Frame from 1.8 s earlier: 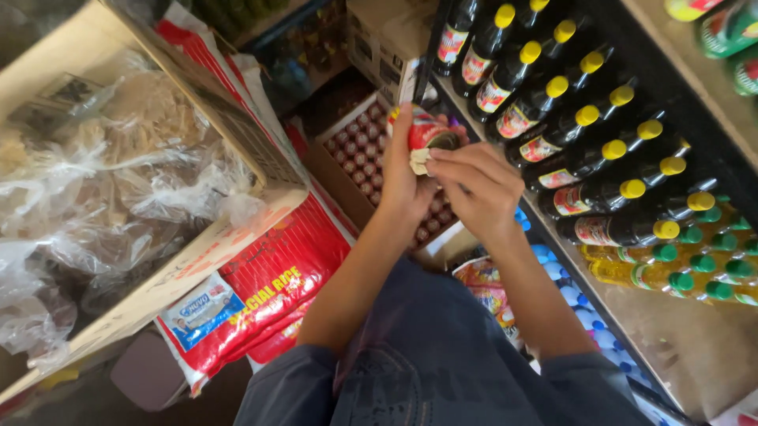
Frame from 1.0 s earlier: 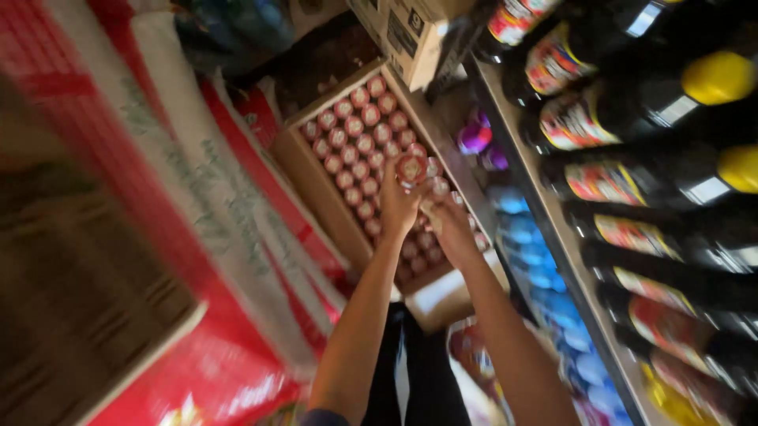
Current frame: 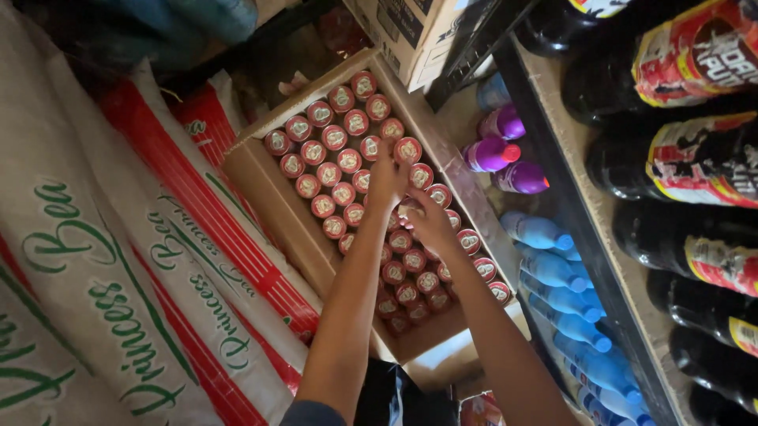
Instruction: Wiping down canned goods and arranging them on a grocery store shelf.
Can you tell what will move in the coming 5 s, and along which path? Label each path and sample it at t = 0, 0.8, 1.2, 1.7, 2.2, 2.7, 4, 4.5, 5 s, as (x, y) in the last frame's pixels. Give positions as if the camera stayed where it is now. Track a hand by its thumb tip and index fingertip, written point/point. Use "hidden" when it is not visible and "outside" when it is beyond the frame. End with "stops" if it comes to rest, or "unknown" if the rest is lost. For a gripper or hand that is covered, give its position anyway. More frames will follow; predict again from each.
red sardine can: (406, 151) (391, 123) (391, 123) (391, 123) (391, 123) hidden hidden hidden hidden
crumpled beige wiping cloth: (410, 211) (424, 195) (420, 215) (419, 201) (411, 161) (401, 155) (454, 304) (463, 275) (503, 202)
red Mega sardine can: hidden hidden hidden hidden hidden hidden (418, 145) (434, 136) (472, 207)
left hand: (409, 160)/(396, 140) (400, 182)/(380, 163) (404, 169)/(386, 159) (398, 146)/(384, 145) (391, 143)/(389, 140) (403, 167)/(391, 145) (428, 151)/(416, 131) (445, 143)/(433, 132) (460, 194)/(444, 156)
right hand: (408, 209)/(406, 186) (429, 192)/(423, 181) (425, 209)/(419, 200) (422, 191)/(418, 181) (415, 154)/(418, 142) (407, 185)/(405, 148) (455, 315)/(460, 297) (463, 284)/(471, 270) (499, 213)/(509, 205)

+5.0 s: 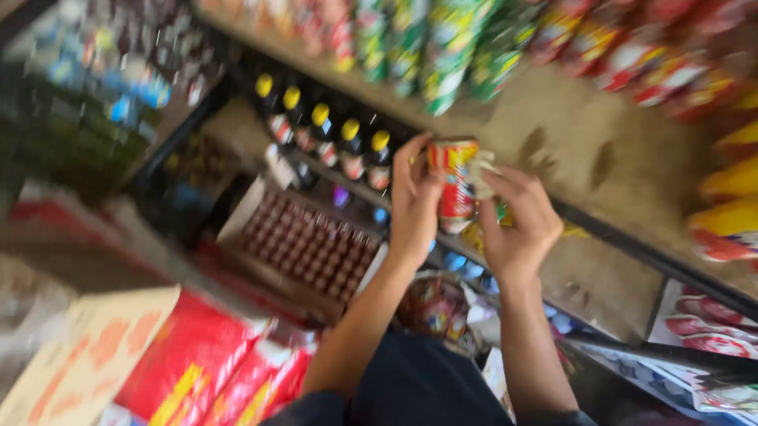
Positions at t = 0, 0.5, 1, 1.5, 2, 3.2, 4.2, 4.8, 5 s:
crumpled beige wiping cloth: (481, 174) (432, 185) (423, 210) (424, 210) (424, 210) (436, 206) (436, 196) (446, 170) (426, 206)
red Mega sardine can: (454, 182) (424, 179) (414, 179) (417, 177) (423, 177) (430, 176) (436, 183) (442, 199) (424, 176)
left hand: (441, 168)/(426, 137) (413, 163)/(412, 148) (404, 161)/(412, 154) (389, 155)/(416, 157) (412, 161)/(427, 156) (410, 163)/(424, 154) (423, 164)/(429, 156) (429, 171)/(443, 169) (408, 160)/(418, 153)
right hand: (479, 185)/(486, 175) (428, 203)/(427, 200) (420, 225)/(425, 223) (426, 227)/(424, 218) (427, 220)/(424, 217) (436, 215)/(442, 200) (438, 207)/(448, 194) (443, 174)/(452, 162) (423, 218)/(435, 205)

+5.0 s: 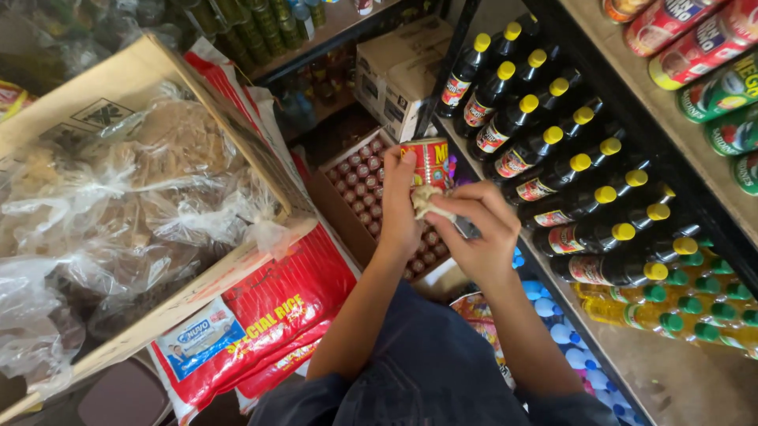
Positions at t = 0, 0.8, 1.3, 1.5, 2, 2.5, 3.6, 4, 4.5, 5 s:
crumpled beige wiping cloth: (426, 200) (440, 169) (443, 172) (432, 204) (427, 195) (437, 197) (456, 156) (436, 191) (429, 179) (428, 192)
red Mega sardine can: (426, 173) (438, 199) (438, 198) (428, 173) (426, 161) (433, 157) (443, 166) (434, 158) (427, 162) (425, 170)
left hand: (411, 156)/(421, 150) (437, 168)/(439, 155) (423, 165)/(445, 158) (413, 154)/(428, 147) (414, 141)/(425, 134) (430, 142)/(436, 133) (425, 135)/(450, 133) (424, 139)/(433, 127) (412, 141)/(428, 134) (403, 150)/(433, 147)
right hand: (423, 212)/(435, 200) (438, 178)/(449, 167) (442, 181)/(455, 171) (428, 213)/(440, 202) (426, 204)/(436, 192) (434, 204)/(446, 193) (451, 162)/(466, 152) (433, 200)/(446, 187) (432, 191)/(442, 181) (431, 195)/(435, 181)

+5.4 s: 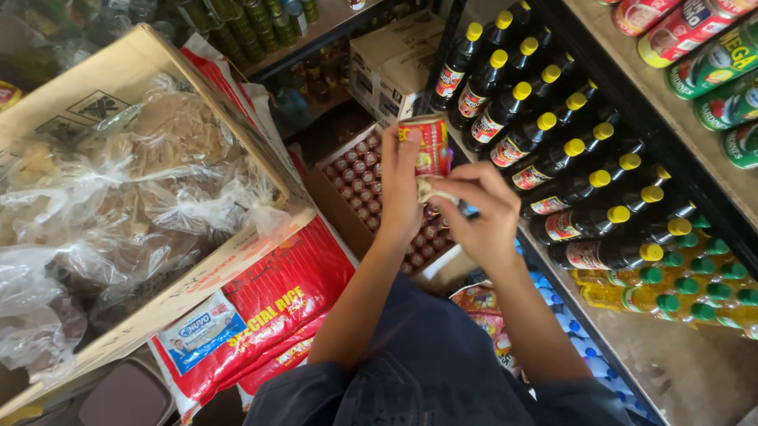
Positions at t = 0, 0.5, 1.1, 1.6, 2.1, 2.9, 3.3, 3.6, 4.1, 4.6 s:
crumpled beige wiping cloth: (429, 191) (432, 180) (464, 144) (469, 149) (459, 149) (450, 170) (433, 194) (445, 164) (443, 175) (438, 185)
red Mega sardine can: (425, 151) (428, 148) (453, 176) (459, 183) (450, 178) (443, 174) (429, 168) (440, 188) (441, 182) (435, 167)
left hand: (412, 133)/(423, 126) (418, 133)/(429, 123) (441, 146)/(454, 139) (451, 152)/(463, 144) (436, 142)/(454, 141) (429, 148)/(444, 146) (418, 142)/(429, 136) (426, 148)/(444, 149) (424, 147)/(447, 151) (424, 147)/(433, 135)
right hand: (427, 191)/(431, 180) (435, 180)/(438, 172) (461, 148)/(472, 135) (466, 150)/(475, 139) (456, 152)/(465, 142) (448, 172)/(456, 165) (434, 192)/(444, 182) (445, 171)/(455, 163) (444, 180)/(451, 172) (439, 190)/(446, 180)

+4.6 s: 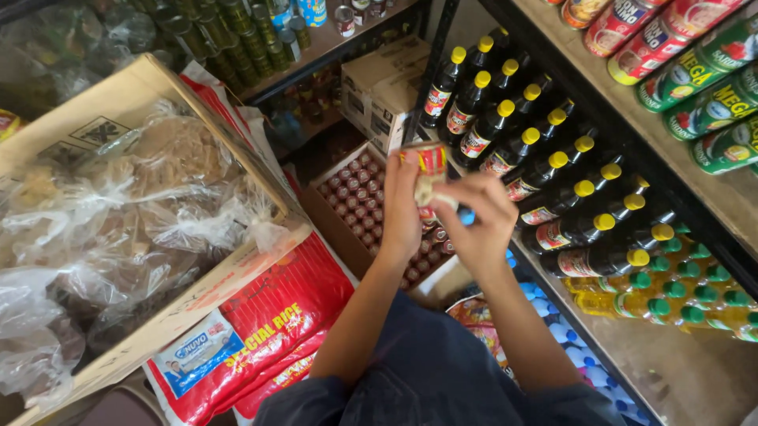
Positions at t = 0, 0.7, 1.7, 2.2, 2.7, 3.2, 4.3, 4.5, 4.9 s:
crumpled beige wiping cloth: (429, 192) (448, 164) (446, 172) (440, 169) (440, 176) (441, 164) (428, 200) (454, 167) (439, 191)
red Mega sardine can: (425, 175) (441, 194) (438, 195) (434, 197) (434, 198) (433, 193) (421, 166) (444, 196) (429, 178)
left hand: (415, 156)/(423, 144) (427, 162)/(443, 164) (432, 153)/(427, 147) (420, 163)/(432, 163) (418, 166)/(432, 168) (423, 159)/(440, 158) (407, 143)/(416, 139) (435, 158)/(453, 155) (416, 152)/(418, 146)
right hand: (430, 197)/(437, 187) (446, 168)/(456, 162) (441, 176)/(454, 168) (436, 171)/(448, 163) (434, 178)/(445, 167) (436, 168)/(449, 161) (426, 207)/(437, 196) (451, 173)/(461, 164) (434, 196)/(444, 189)

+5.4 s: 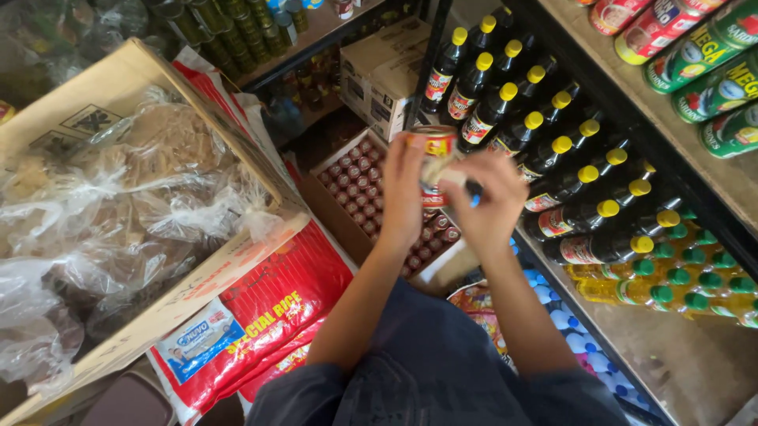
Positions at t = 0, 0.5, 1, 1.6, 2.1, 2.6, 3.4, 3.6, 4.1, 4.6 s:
crumpled beige wiping cloth: (438, 173) (449, 149) (455, 142) (469, 143) (485, 150) (470, 160) (454, 148) (428, 184) (426, 180) (422, 181)
red Mega sardine can: (431, 164) (438, 166) (445, 182) (455, 174) (465, 164) (455, 166) (442, 184) (415, 157) (419, 153) (411, 149)
left hand: (423, 140)/(426, 135) (424, 141)/(434, 134) (439, 148)/(450, 145) (449, 138)/(460, 137) (472, 127)/(480, 122) (453, 130)/(454, 118) (437, 149)/(448, 146) (405, 134)/(417, 129) (402, 127)/(418, 118) (401, 129)/(401, 121)
right hand: (435, 178)/(451, 167) (445, 157)/(458, 146) (451, 148)/(465, 137) (464, 154)/(477, 144) (481, 159)/(493, 148) (464, 172)/(478, 161) (448, 153)/(464, 143) (425, 193)/(437, 181) (426, 187)/(439, 175) (419, 189)/(431, 176)

